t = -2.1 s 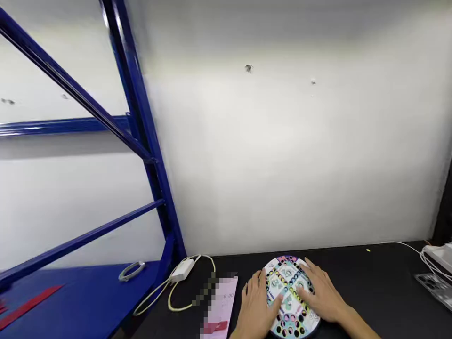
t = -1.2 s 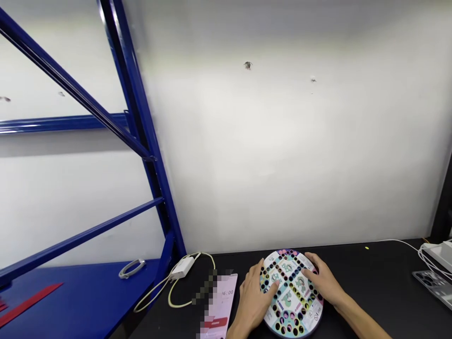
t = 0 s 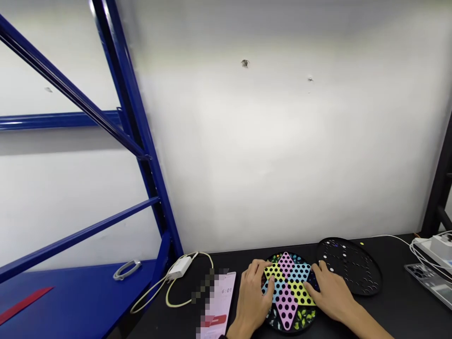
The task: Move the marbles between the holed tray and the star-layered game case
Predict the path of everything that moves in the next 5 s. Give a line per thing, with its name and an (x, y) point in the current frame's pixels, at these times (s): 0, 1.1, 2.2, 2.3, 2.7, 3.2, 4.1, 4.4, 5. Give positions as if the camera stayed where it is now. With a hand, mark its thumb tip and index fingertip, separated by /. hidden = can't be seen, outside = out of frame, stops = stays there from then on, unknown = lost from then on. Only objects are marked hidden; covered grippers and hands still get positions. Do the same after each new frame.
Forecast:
round game case with star board: (289, 292) (289, 292) (289, 292) (289, 292) (289, 292) (289, 292) (286, 295) (285, 296) (285, 302)
right hand: (308, 279)/(310, 271) (310, 278)/(313, 290) (308, 280)/(312, 295) (307, 279)/(312, 295) (309, 271)/(318, 294) (329, 258)/(331, 267) (286, 260)/(286, 261) (287, 259)/(289, 267) (294, 265)/(299, 280)

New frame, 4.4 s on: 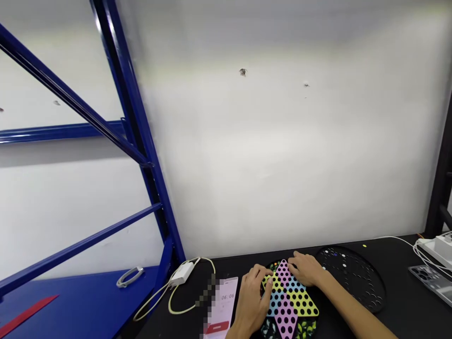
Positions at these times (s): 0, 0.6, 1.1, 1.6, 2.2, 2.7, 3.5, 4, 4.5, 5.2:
round game case with star board: (287, 299) (287, 306) (285, 304) (287, 305) (287, 305) (287, 305) (288, 307) (287, 308) (282, 310) (280, 311)
left hand: (270, 276)/(275, 276) (271, 277)/(277, 274) (270, 277)/(276, 274) (271, 276)/(277, 274) (271, 277)/(276, 276) (272, 277)/(277, 273) (273, 280)/(272, 273) (280, 274)/(277, 269) (270, 274)/(274, 268) (267, 277)/(272, 283)
right hand: (289, 263)/(292, 270) (296, 268)/(302, 283) (303, 251)/(309, 266) (329, 250)/(327, 261) (300, 274)/(294, 267) (316, 254)/(317, 260) (329, 254)/(329, 268) (301, 291)/(302, 293) (289, 283)/(286, 274) (281, 272)/(290, 286)

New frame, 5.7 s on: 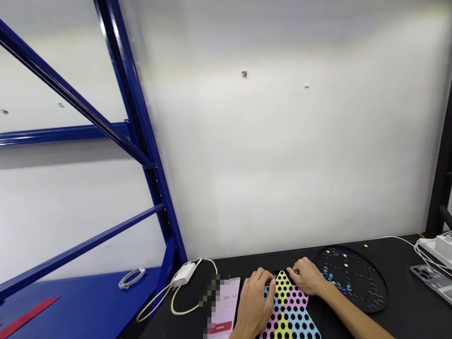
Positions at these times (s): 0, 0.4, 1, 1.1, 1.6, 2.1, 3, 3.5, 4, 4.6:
left hand: (272, 278)/(274, 286) (273, 278)/(276, 286) (273, 278)/(275, 286) (273, 278)/(275, 287) (274, 277)/(276, 287) (273, 277)/(275, 287) (273, 276)/(276, 287) (274, 277)/(276, 287) (276, 284)/(275, 287) (292, 317)/(286, 282)
right hand: (290, 266)/(299, 284) (287, 266)/(300, 283) (287, 268)/(301, 284) (287, 263)/(301, 280) (322, 255)/(329, 269) (296, 270)/(296, 274) (293, 276)/(299, 285) (295, 276)/(307, 293) (331, 248)/(342, 265) (344, 250)/(342, 262)

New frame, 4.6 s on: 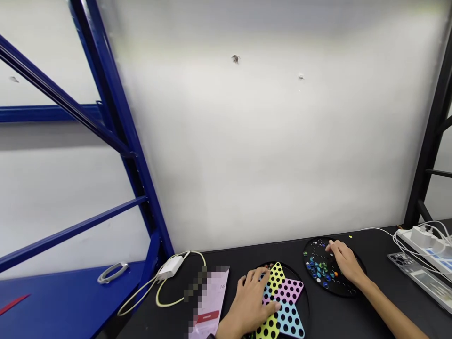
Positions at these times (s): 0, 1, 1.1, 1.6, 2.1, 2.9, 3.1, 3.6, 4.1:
left hand: (278, 306)/(273, 273) (265, 301)/(268, 270) (265, 302)/(267, 272) (264, 301)/(270, 277) (262, 276)/(268, 276) (280, 321)/(268, 292) (277, 317)/(272, 291) (271, 327)/(292, 300) (267, 325)/(298, 320)
right hand: (330, 242)/(327, 253) (287, 276)/(284, 266) (280, 278)/(278, 265) (278, 266)/(283, 276) (285, 269)/(293, 282) (314, 241)/(319, 252) (313, 238)/(314, 245) (280, 273)/(274, 273) (289, 261)/(283, 269)

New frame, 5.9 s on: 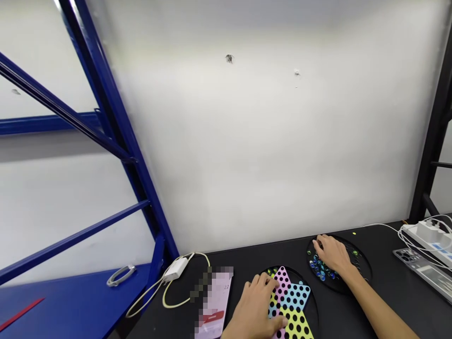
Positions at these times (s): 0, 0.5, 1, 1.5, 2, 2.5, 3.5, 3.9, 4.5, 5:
round game case with star board: (282, 305) (283, 301) (284, 302) (285, 304) (285, 304) (284, 302) (275, 287) stops
left hand: (285, 324)/(281, 290) (271, 320)/(295, 310) (279, 323)/(294, 306) (281, 316)/(292, 306) (281, 315)/(291, 306) (288, 325)/(292, 298) (288, 300)/(295, 301) stops
right hand: (315, 240)/(318, 247) (290, 271)/(284, 271) (288, 267)/(291, 277) (290, 264)/(295, 276) (292, 255)/(303, 272) (319, 241)/(319, 247) (296, 305)/(289, 295) (295, 303)/(291, 296) unknown

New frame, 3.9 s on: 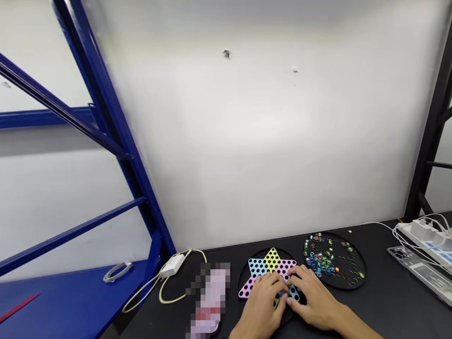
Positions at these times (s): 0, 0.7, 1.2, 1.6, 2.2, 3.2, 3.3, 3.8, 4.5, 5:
handful of glass marbles: hidden hidden (317, 256) (316, 257) hidden hidden hidden (335, 254) (340, 249) (343, 246)

